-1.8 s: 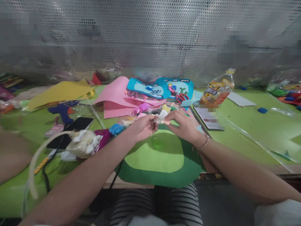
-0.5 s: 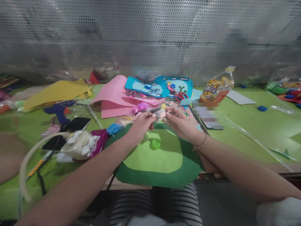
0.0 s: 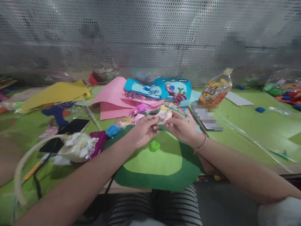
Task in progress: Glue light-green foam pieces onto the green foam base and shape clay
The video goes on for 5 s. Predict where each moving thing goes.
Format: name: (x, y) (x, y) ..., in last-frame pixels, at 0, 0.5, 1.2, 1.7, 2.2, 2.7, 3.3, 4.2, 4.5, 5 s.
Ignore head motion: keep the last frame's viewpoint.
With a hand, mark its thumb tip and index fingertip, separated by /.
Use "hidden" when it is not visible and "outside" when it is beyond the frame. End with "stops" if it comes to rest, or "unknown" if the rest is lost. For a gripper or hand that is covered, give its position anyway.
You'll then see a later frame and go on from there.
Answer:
small clear plastic clay bag: (163, 117) (160, 118) (156, 115) (156, 118) (159, 118) (159, 117) (158, 116) (156, 116) (155, 119) (159, 117)
small piece of peach clay: (168, 115) (163, 115) (161, 113) (165, 119) (168, 115) (168, 114) (167, 113) (165, 118) (165, 120) (167, 113)
left hand: (160, 119)/(159, 120) (154, 116)/(155, 117) (153, 114)/(150, 117) (156, 117)/(153, 120) (155, 117)/(155, 120) (154, 116)/(157, 120) (156, 114)/(151, 119) (155, 116)/(151, 118) (154, 114)/(150, 118) (165, 124)/(160, 120)
right hand: (165, 119)/(166, 113) (159, 123)/(162, 117) (162, 120)/(161, 111) (162, 121)/(161, 119) (162, 119)/(164, 120) unknown

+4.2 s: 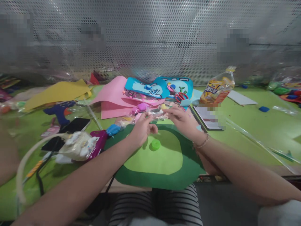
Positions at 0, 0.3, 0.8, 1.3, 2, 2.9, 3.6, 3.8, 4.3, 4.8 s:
small clear plastic clay bag: (156, 115) (155, 118) (159, 117) (157, 116) (155, 114) (163, 121) (151, 112) (151, 112) (153, 113) (156, 115)
small piece of peach clay: (166, 117) (165, 119) (168, 112) (169, 111) (171, 109) hidden (168, 113) (168, 112) (166, 112) hidden
left hand: (155, 115)/(151, 117) (155, 113)/(151, 117) (165, 123)/(160, 119) (162, 120)/(164, 117) (161, 118)/(152, 118) (164, 124)/(164, 120) (148, 115)/(147, 112) (148, 115)/(147, 113) (153, 116)/(152, 113) (160, 118)/(153, 119)
right hand: (167, 114)/(162, 111) (163, 121)/(159, 115) (168, 112)/(167, 113) (165, 118)/(162, 116) (171, 109)/(169, 106) (170, 118)/(168, 118) (167, 113)/(167, 112) (168, 114)/(168, 114) (167, 114)/(167, 112) (168, 122)/(164, 114)

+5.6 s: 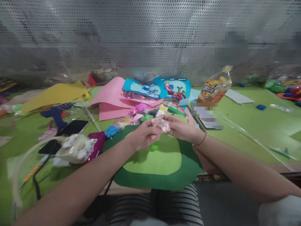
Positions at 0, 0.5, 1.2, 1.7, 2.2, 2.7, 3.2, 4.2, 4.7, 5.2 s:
small clear plastic clay bag: (162, 125) (158, 123) (158, 121) (157, 119) (157, 117) (156, 115) (154, 116) (153, 114) (155, 118) (153, 116)
left hand: (162, 131)/(153, 130) (162, 126)/(153, 126) (159, 129)/(154, 126) (158, 127)/(152, 125) (159, 121)/(154, 118) (157, 116)/(152, 116) (157, 116)/(152, 117) (150, 114)/(148, 116) (155, 117)/(153, 117) (158, 119)/(157, 116)
right hand: (162, 123)/(160, 122) (159, 123)/(161, 124) (157, 124)/(157, 125) (155, 124)/(155, 124) (157, 122)/(160, 124) (164, 115)/(163, 118) (164, 114)/(165, 119) (168, 113)/(165, 111) (164, 118)/(163, 118) (164, 118)/(159, 117)

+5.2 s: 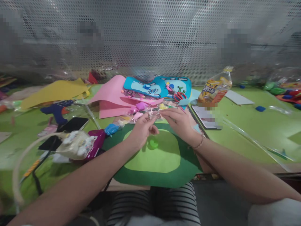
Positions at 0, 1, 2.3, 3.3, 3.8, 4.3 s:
small clear plastic clay bag: (153, 115) (150, 122) (165, 134) (158, 116) stops
small piece of peach clay: hidden (163, 116) hidden (166, 108) hidden hidden
left hand: (159, 118)/(157, 115) (151, 111)/(147, 121) (165, 148)/(171, 138) (161, 127)/(164, 114) (159, 126)/(163, 114) (153, 120)/(160, 114)
right hand: (164, 117)/(160, 116) (164, 113)/(161, 116) (158, 123)/(161, 126) (169, 112)/(170, 109) (165, 117)/(159, 110) (167, 112)/(164, 110)

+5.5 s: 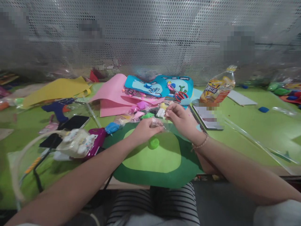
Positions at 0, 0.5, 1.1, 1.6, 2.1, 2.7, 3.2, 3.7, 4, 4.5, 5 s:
small clear plastic clay bag: (160, 125) (163, 138) (162, 125) (162, 123) (160, 125) (160, 133) (163, 135) (161, 128) (159, 128) (161, 125) (152, 112)
small piece of peach clay: (167, 114) hidden hidden hidden hidden hidden hidden hidden hidden (171, 106) (167, 109)
left hand: (165, 129)/(163, 129) (163, 136)/(160, 139) (162, 124)/(159, 117) (162, 124)/(160, 118) (161, 122)/(159, 121) (163, 125)/(162, 125) (164, 125)/(163, 129) (159, 119)/(160, 124) (160, 121)/(162, 123) (158, 119)/(161, 117) (154, 118)/(155, 109)
right hand: (167, 113)/(166, 113) (162, 128)/(156, 126) (163, 119)/(164, 117) (164, 117)/(165, 119) (163, 119)/(164, 120) (165, 122)/(168, 124) (165, 124)/(167, 125) (168, 114)/(165, 117) (165, 118)/(158, 114) (173, 106)/(171, 101) (168, 111)/(168, 110)

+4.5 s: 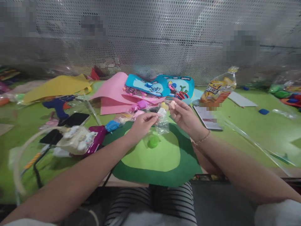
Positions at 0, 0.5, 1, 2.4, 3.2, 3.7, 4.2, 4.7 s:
small clear plastic clay bag: (162, 124) (153, 111) (146, 105) stops
small piece of peach clay: (172, 105) (168, 108) hidden (160, 117) (150, 116) (151, 117) (150, 117) (144, 120)
left hand: (159, 118)/(162, 116) (154, 117)/(156, 108) (150, 119)/(149, 107) (161, 120)/(162, 117) (151, 115)/(153, 114) (151, 117)/(152, 114) (149, 115)/(149, 114) (148, 119)/(151, 116)
right hand: (173, 105)/(172, 101) (169, 110)/(169, 109) (174, 107)/(171, 105) (162, 119)/(160, 119) (168, 109)/(169, 108) (165, 119)/(165, 118) (170, 114)/(161, 111) (163, 116)/(164, 108)

